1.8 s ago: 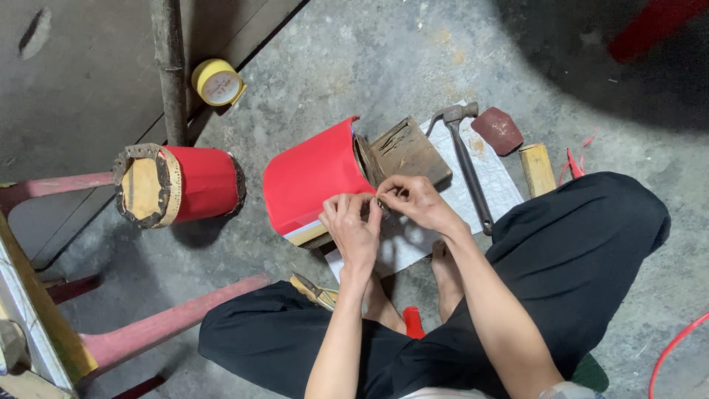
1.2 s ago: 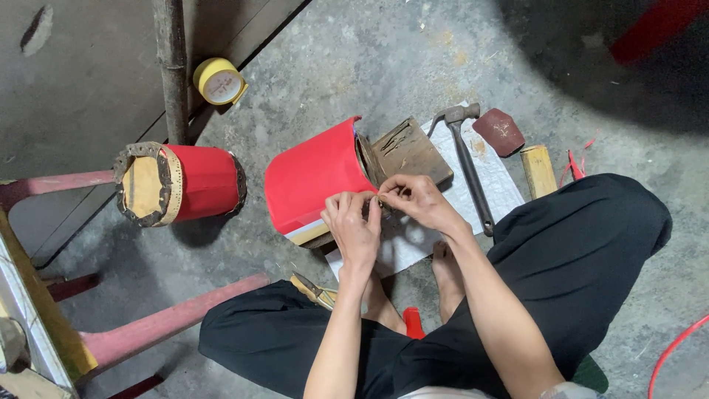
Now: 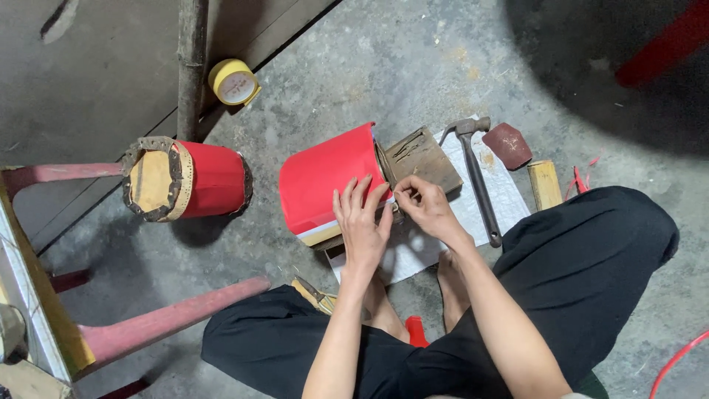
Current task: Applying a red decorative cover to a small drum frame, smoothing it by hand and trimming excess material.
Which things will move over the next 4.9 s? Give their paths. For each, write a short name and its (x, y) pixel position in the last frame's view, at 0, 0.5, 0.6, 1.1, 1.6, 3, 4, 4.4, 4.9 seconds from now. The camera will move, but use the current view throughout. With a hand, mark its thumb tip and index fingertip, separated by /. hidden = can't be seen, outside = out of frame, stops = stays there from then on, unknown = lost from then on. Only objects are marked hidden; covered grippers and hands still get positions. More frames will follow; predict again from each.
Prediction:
small wooden drum frame with loose red cover: (333, 186) (335, 185) (336, 185) (338, 189) (337, 189) (337, 191) (335, 188) (326, 197) (334, 202)
left hand: (390, 205)/(389, 187) (368, 208)/(363, 188) (327, 215)/(320, 198) (281, 239)/(292, 224) (283, 239)/(296, 223) (278, 242)/(297, 223) (272, 245)/(296, 216) (273, 271)/(285, 230) (320, 259)/(298, 234)
right hand: (398, 194)/(396, 195) (397, 193)/(400, 191) (397, 193)/(402, 189) (398, 189)/(412, 182) (401, 188)/(403, 180) (395, 212)/(396, 202) (375, 188)/(391, 176) (411, 179)/(395, 177) (416, 163)/(399, 176)

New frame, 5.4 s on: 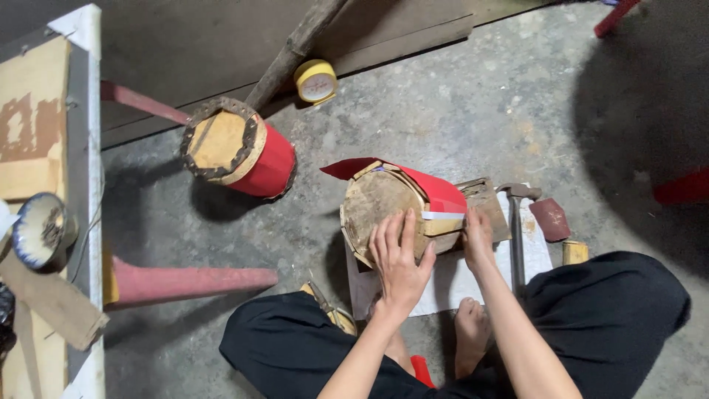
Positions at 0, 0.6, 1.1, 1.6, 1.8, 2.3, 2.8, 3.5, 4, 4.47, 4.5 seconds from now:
small wooden drum frame with loose red cover: (397, 211) (429, 214) stops
left hand: (435, 241)/(413, 212) (473, 253)/(466, 220) (473, 253)/(469, 218) (474, 254)/(470, 218) (484, 255)/(470, 220) (485, 233)/(484, 228) stops
right hand: (471, 204)/(472, 208) (484, 233)/(483, 220) (484, 231)/(483, 223) (486, 228)/(486, 223) (490, 228)/(491, 223) (494, 228)/(495, 222) stops

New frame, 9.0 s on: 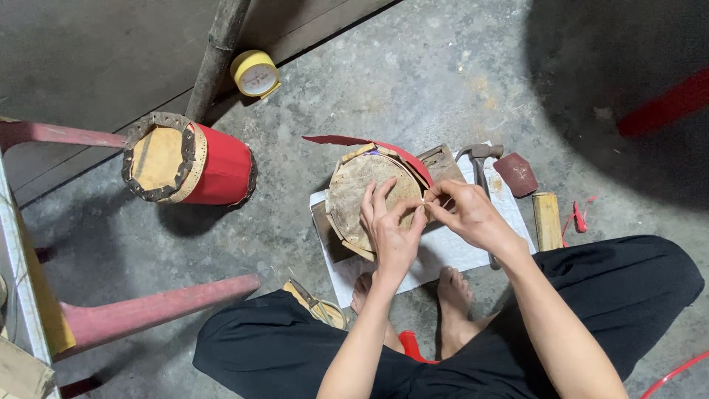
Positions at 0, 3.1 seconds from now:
left hand: (423, 209)/(423, 205) (433, 186)/(437, 182)
right hand: (430, 207)/(431, 206) (473, 148)/(471, 138)

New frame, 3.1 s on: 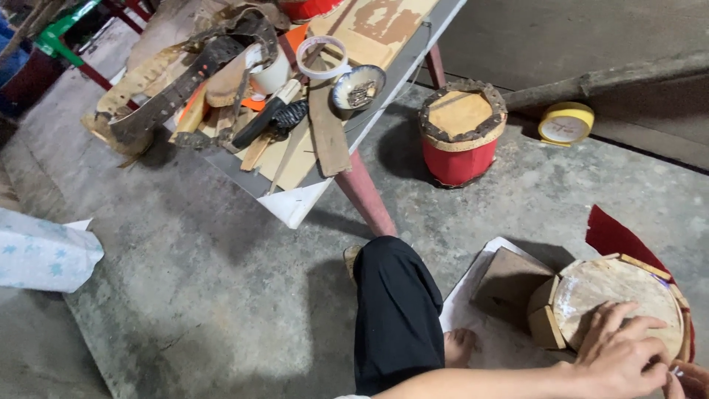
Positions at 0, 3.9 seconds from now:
round piece of tan drum hide: (177, 33) (201, 4)
left hand: (660, 369)/(658, 367) (142, 4)/outside

